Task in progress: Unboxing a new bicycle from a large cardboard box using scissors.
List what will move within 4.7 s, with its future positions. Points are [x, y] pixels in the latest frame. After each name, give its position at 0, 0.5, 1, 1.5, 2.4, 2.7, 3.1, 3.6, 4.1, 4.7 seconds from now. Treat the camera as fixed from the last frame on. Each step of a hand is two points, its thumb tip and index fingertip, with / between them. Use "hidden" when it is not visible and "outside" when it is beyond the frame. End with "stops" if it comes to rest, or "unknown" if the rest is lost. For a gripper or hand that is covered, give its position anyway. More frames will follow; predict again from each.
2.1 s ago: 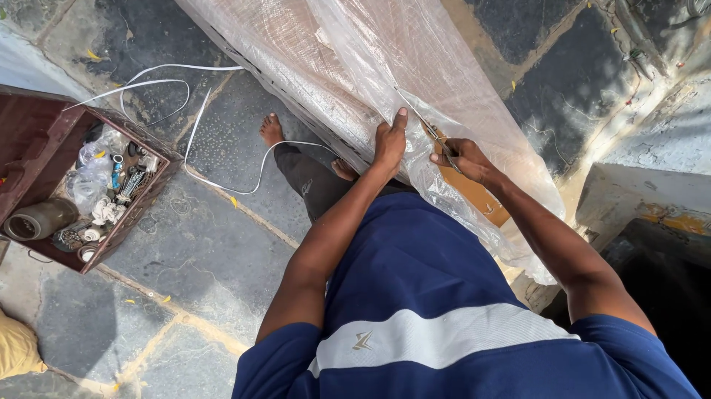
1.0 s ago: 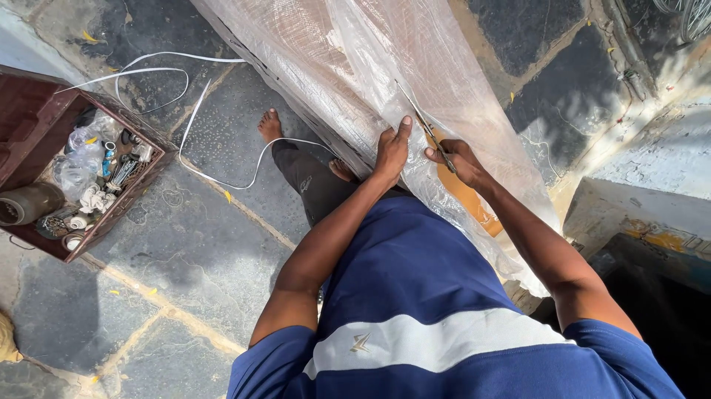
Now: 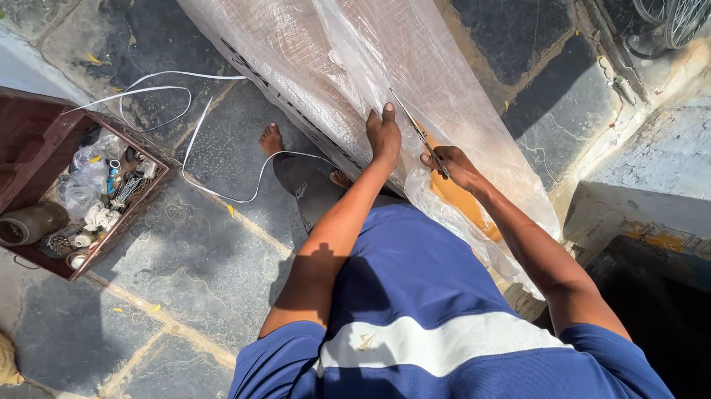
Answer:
large metal scissors: [422, 136] [415, 127] [405, 119] [398, 114] [396, 107] [394, 96] [381, 83] [390, 91] [369, 80] [369, 70]
translucent white plastic sack: [389, 89] [377, 89] [377, 89] [375, 85] [358, 66] [358, 50] [352, 40] [342, 27] [329, 29] [327, 27]
left hand: [390, 105]/[387, 103] [388, 106]/[389, 103] [383, 109]/[390, 109] [355, 63]/[353, 68] [373, 77]/[365, 101] [370, 71]/[361, 96] [365, 71]/[361, 95] [355, 47]/[347, 73] [345, 62]/[342, 85] [333, 18]/[341, 28]
right hand: [421, 157]/[434, 171] [414, 147]/[431, 158] [404, 137]/[417, 152] [396, 131]/[410, 150] [399, 116]/[409, 140] [393, 118]/[411, 134] [380, 103]/[386, 118] [381, 110]/[402, 125] [358, 106]/[387, 119] [361, 98]/[383, 116]

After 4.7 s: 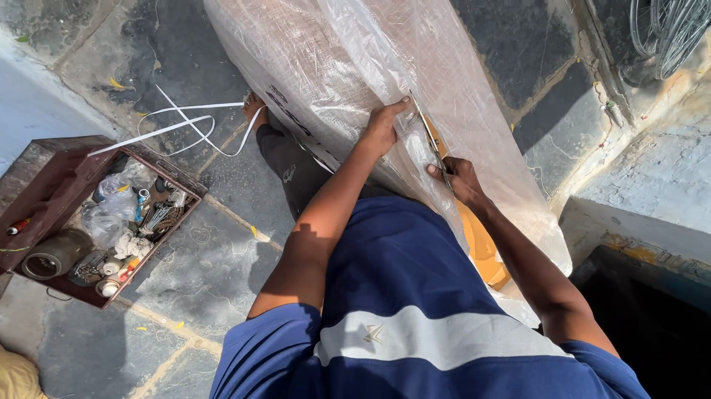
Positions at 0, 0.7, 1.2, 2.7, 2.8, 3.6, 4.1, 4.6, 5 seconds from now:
large metal scissors: [432, 142] [420, 135] [419, 126] [420, 118] [418, 112] [407, 101] [412, 101] [410, 106] [407, 98]
translucent white plastic sack: [400, 105] [382, 95] [384, 94] [383, 81] [383, 78] [383, 81] [385, 77] [380, 72] [376, 72]
left hand: [408, 100]/[412, 106] [399, 116]/[401, 125] [401, 114]/[405, 123] [396, 91]/[396, 95] [397, 91]/[398, 94] [390, 95]/[391, 99] [391, 66]/[374, 71] [374, 68]/[364, 62] [374, 74]/[361, 71]
right hand: [426, 169]/[441, 181] [416, 152]/[421, 165] [419, 142]/[411, 156] [424, 139]/[430, 158] [422, 130]/[422, 146] [401, 125]/[421, 132] [407, 122]/[420, 141] [416, 123]/[422, 147] [398, 127]/[422, 140]

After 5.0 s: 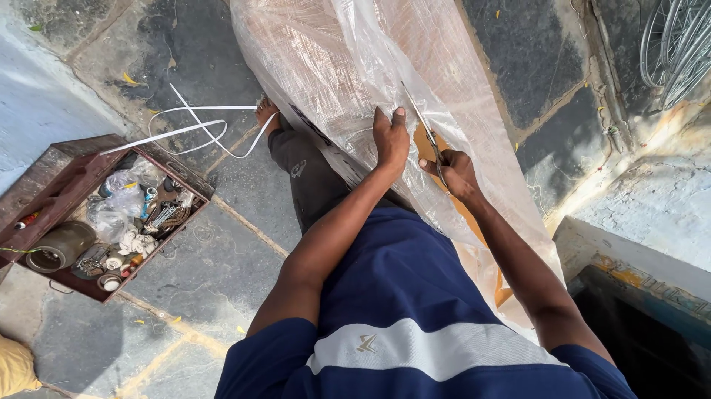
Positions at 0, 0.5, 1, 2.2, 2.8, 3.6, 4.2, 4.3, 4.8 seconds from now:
large metal scissors: [429, 133] [431, 141] [418, 129] [411, 109] [409, 95] [383, 63] [377, 43] [384, 49] [367, 77]
translucent white plastic sack: [400, 105] [401, 108] [398, 104] [406, 95] [419, 105] [428, 96] [434, 89] [437, 96] [432, 92]
left hand: [399, 108]/[385, 102] [396, 109]/[390, 95] [389, 110]/[386, 99] [366, 65]/[366, 65] [369, 60]/[368, 58] [340, 65]/[344, 63] [334, 60]/[325, 57] [352, 32]/[325, 24] outside/[333, 18]
right hand: [418, 161]/[439, 174] [431, 160]/[437, 177] [415, 146]/[423, 165] [411, 120]/[408, 150] [403, 122]/[416, 137] [382, 84]/[389, 106] [371, 70]/[382, 92] [374, 71]/[385, 92] [378, 106]/[379, 119]

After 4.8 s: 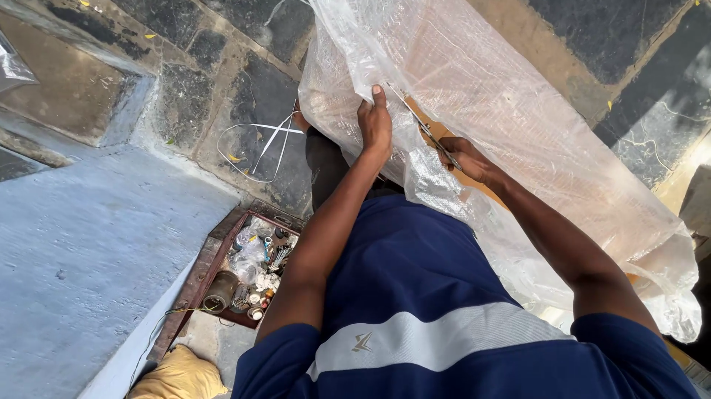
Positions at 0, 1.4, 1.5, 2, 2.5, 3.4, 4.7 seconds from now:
large metal scissors: [424, 129] [445, 137] [461, 152] [423, 153] [438, 140] [431, 77] [407, 87]
translucent white plastic sack: [489, 133] [483, 116] [490, 118] [498, 125] [504, 122] [484, 63] [477, 64]
left hand: [379, 85]/[383, 91] [354, 115]/[360, 116] [364, 108]/[353, 106] [354, 51]/[352, 48] [360, 64]/[364, 29] outside [375, 34]/[345, 18]
right hand: [439, 152]/[443, 161] [448, 172]/[475, 163] [466, 188]/[493, 182] [417, 178]/[438, 190] [429, 170]/[457, 180] [424, 103]/[444, 117] [401, 116]/[422, 130]

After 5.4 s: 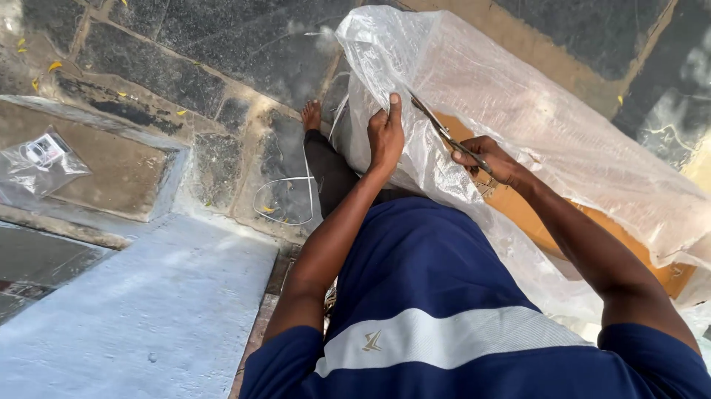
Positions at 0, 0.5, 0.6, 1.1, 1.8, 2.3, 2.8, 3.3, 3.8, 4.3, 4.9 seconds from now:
large metal scissors: [444, 133] [422, 117] [425, 121] [409, 120] [410, 112] [420, 125] [436, 110] [419, 93] [422, 95] [424, 146] [440, 143]
translucent white plastic sack: [511, 139] [513, 137] [509, 138] [501, 133] [504, 116] [500, 112] [496, 130] [492, 115] [478, 117] [484, 137] [488, 139]
left hand: [397, 97]/[390, 131] [393, 105]/[389, 136] [387, 108]/[381, 141] [383, 110]/[381, 141] [355, 38]/[360, 44] [348, 46]/[351, 55] [353, 59]/[374, 31] [343, 48]/[321, 30] [332, 100]/[342, 83] [359, 75]/[364, 80] [372, 54]/[375, 66]
right hand: [453, 153]/[464, 167] [425, 141]/[434, 153] [429, 147]/[438, 159] [403, 146]/[418, 152] [403, 148]/[420, 156] [418, 168]/[438, 178] [419, 162]/[446, 169] [399, 151]/[423, 167] [404, 149]/[429, 164] [394, 191]/[415, 200] [381, 182]/[400, 196]

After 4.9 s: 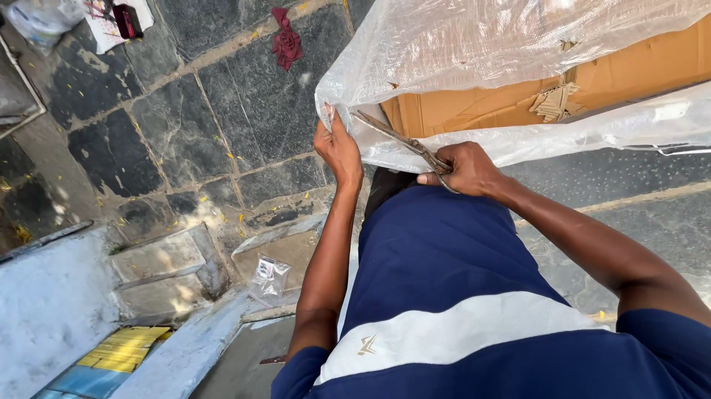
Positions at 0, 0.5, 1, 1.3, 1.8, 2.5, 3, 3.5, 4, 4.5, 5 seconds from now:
large metal scissors: [413, 145] [398, 144] [399, 146] [423, 144] [359, 32] [507, 81] [485, 88] [485, 88] [498, 78] [660, 12] [509, 198]
translucent white plastic sack: [500, 61] [497, 62] [486, 58] [480, 65] [500, 71] [493, 60] [517, 68] [452, 82] [558, 59] [558, 59] [473, 112]
left hand: [333, 111]/[346, 110] [323, 106]/[340, 109] [317, 105]/[331, 108] [341, 117]/[338, 122] [364, 130]/[364, 124] [342, 106]/[351, 103] [376, 85]/[375, 94] [346, 134]/[354, 154] [353, 137]/[323, 117] [418, 68]/[435, 55] [389, 59]/[387, 40]
right hand: [421, 184]/[451, 179] [396, 181]/[425, 181] [404, 183]/[429, 188] [428, 177]/[452, 174] [395, 57]/[395, 55] [534, 102]/[544, 77] outside unknown

